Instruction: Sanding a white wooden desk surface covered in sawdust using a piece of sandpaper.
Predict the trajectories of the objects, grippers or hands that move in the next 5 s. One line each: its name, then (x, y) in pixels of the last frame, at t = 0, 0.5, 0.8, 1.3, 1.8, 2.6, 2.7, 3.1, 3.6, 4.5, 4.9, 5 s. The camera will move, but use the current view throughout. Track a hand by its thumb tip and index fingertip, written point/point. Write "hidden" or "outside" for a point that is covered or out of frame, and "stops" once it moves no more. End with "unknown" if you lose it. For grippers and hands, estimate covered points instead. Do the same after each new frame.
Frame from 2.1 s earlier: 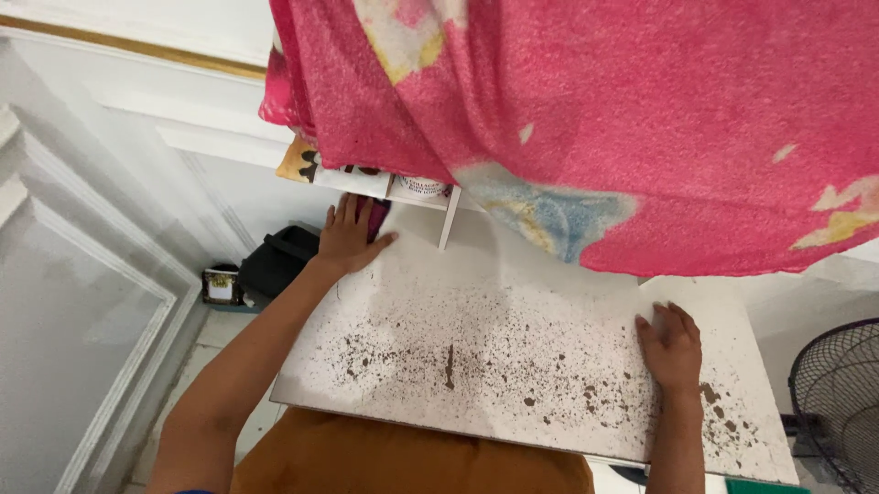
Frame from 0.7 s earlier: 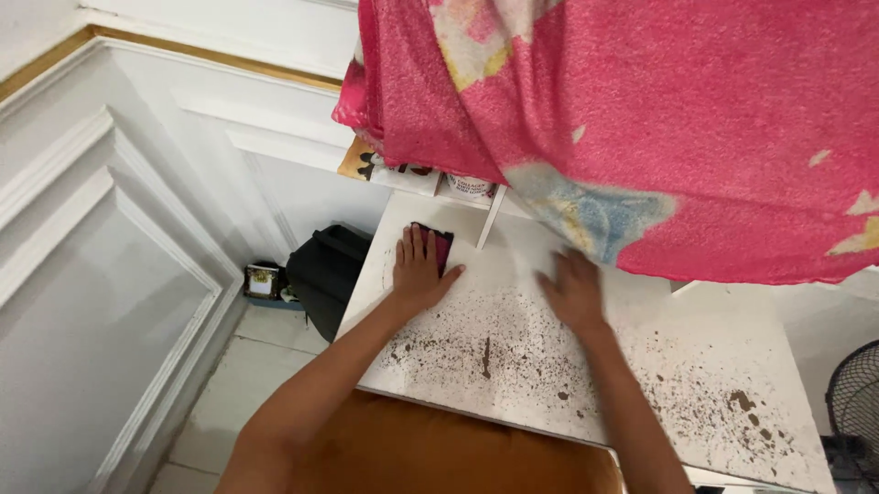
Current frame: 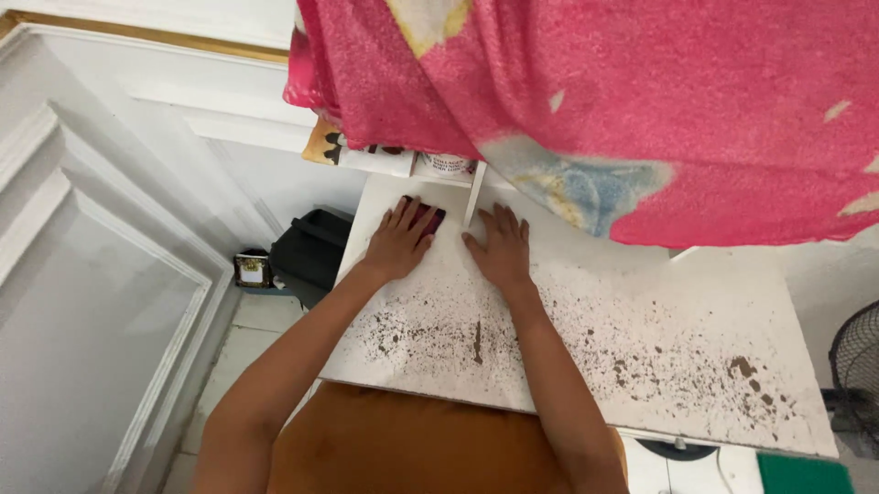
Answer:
maroon and black sanding pad: (419, 222) (389, 256) (399, 287) (396, 290) (394, 237) (353, 281) (357, 289) (360, 292) (351, 314) (416, 242) (419, 271) (411, 297)
left hand: (430, 235)/(431, 205) (403, 277)/(401, 242) (410, 312)/(412, 277) (410, 311)/(409, 278) (407, 255)/(408, 223) (367, 302)/(365, 265) (369, 313)/(368, 275) (371, 316)/(371, 279) (364, 341)/(364, 303) (428, 260)/(430, 228) (429, 295)/(430, 259) (421, 325)/(423, 287)

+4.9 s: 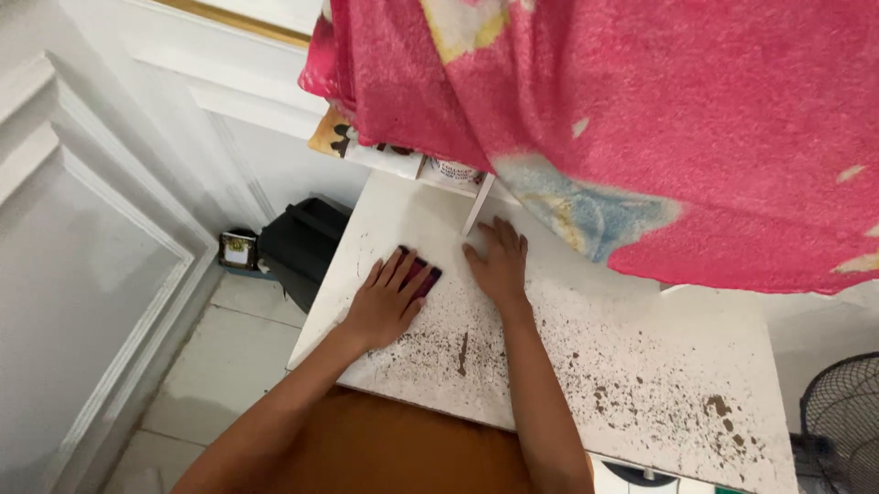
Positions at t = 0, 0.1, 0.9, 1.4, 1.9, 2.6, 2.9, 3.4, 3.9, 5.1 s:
maroon and black sanding pad: (413, 276) (403, 302) (418, 264) (443, 220) (398, 201) (429, 207) (390, 194) (411, 239) (436, 261) (438, 210)
left hand: (421, 301)/(425, 265) (410, 331)/(416, 293) (429, 288)/(431, 255) (453, 241)/(455, 209) (407, 217)/(406, 188) (438, 226)/(439, 198) (400, 212)/(397, 184) (427, 259)/(431, 228) (415, 207)/(413, 195) (396, 184)/(405, 189)
right hand: (466, 249)/(481, 225) (465, 250)/(480, 226) (467, 251)/(481, 227) (468, 251)/(481, 228) (469, 250)/(481, 230) (467, 252)/(480, 231) (470, 253)/(482, 231) (468, 252)/(480, 231) (469, 248)/(475, 232) (399, 212)/(428, 185)

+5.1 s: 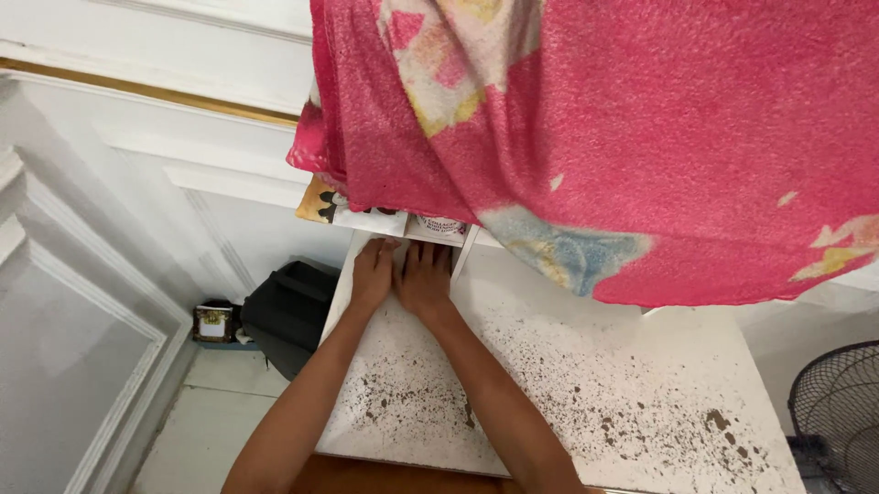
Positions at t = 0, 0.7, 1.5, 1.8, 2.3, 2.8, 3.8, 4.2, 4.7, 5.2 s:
maroon and black sanding pad: (430, 258) (426, 263) (415, 322) (427, 337) (391, 368) (419, 295) (433, 338) (451, 307) (391, 399) (433, 330)
left hand: (388, 240)/(396, 243) (401, 247)/(402, 247) (394, 249)/(398, 248) (396, 253)/(400, 251) (364, 238)/(381, 241) (367, 235)/(385, 242) (381, 244)/(393, 246) (392, 243)/(402, 250) stops
right hand: (392, 265)/(418, 235) (393, 281)/(416, 245) (381, 353)/(408, 310) (390, 380)/(424, 327) (362, 423)/(383, 355) (389, 324)/(412, 282) (399, 375)/(414, 320) (417, 333)/(438, 287) (361, 456)/(367, 385) (413, 350)/(417, 311)

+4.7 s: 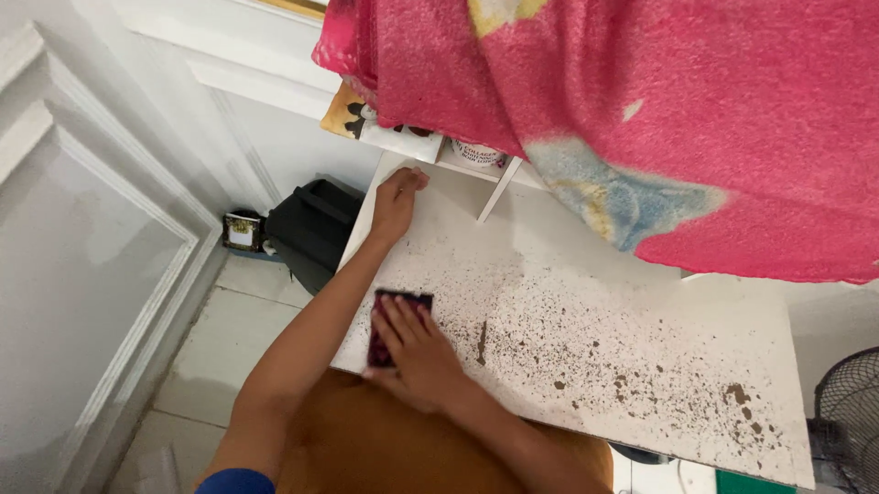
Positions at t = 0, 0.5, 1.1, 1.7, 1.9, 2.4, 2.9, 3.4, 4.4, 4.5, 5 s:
maroon and black sanding pad: (400, 327) (450, 266) (452, 267) (412, 329) (426, 325) (493, 268) (494, 269) (496, 274) stops
left hand: (414, 172)/(424, 182) (414, 172)/(425, 182) (419, 181)/(426, 183) (423, 185)/(430, 186) (424, 185)/(431, 186) (427, 187)/(432, 186) (431, 189)/(436, 187) (431, 189)/(436, 187) (434, 193)/(438, 192) stops
right hand: (365, 374)/(377, 309) (427, 283)/(436, 245) (428, 282)/(450, 242) (390, 352)/(406, 300) (401, 348)/(415, 297) (470, 278)/(493, 242) (472, 279)/(495, 243) (473, 285)/(495, 246) (472, 288)/(490, 250) stops

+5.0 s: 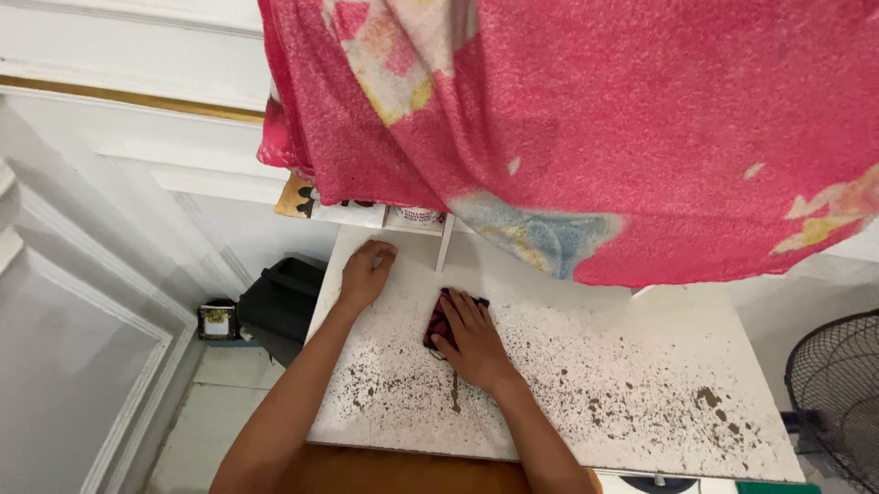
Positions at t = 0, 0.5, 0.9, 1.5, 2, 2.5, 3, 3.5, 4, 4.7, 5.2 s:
maroon and black sanding pad: (455, 321) (456, 322) (455, 323) (473, 314) (439, 362) (481, 315) (481, 317) (482, 318) (477, 317) (478, 326) (479, 326)
right hand: (435, 338)/(445, 298) (434, 337)/(444, 297) (433, 342)/(444, 301) (449, 339)/(459, 295) (419, 382)/(433, 336) (459, 330)/(474, 292) (461, 331)/(475, 294) (462, 333)/(474, 296) (460, 333)/(471, 294) (460, 340)/(468, 303) (462, 343)/(468, 309)

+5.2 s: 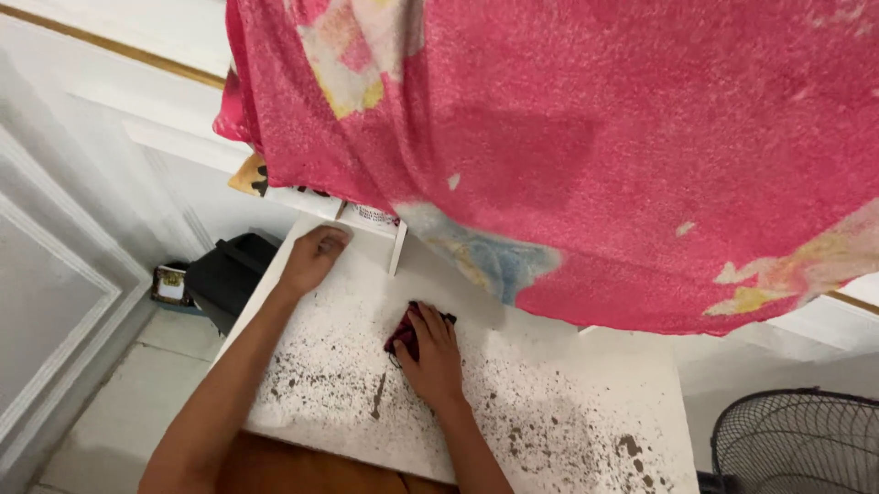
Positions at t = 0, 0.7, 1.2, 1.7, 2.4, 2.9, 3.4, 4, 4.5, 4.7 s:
maroon and black sanding pad: (419, 332) (418, 335) (345, 397) (409, 321) (404, 343) (415, 339) (462, 320) (460, 310) (420, 293) (450, 292)
left hand: (340, 244)/(343, 238) (338, 243)/(343, 235) (339, 244)/(342, 236) (335, 241)/(337, 235) (342, 242)/(344, 237) (349, 239)/(352, 237) (353, 240)/(356, 236) (357, 241)/(359, 237) (351, 244)/(354, 241) (365, 246)/(358, 239)
right hand: (398, 346)/(412, 313) (398, 343)/(411, 311) (318, 423)/(332, 368) (385, 333)/(408, 298) (382, 355)/(401, 316) (390, 356)/(404, 316) (435, 324)/(460, 292) (432, 313)/(457, 286) (393, 304)/(411, 272) (425, 295)/(447, 266)

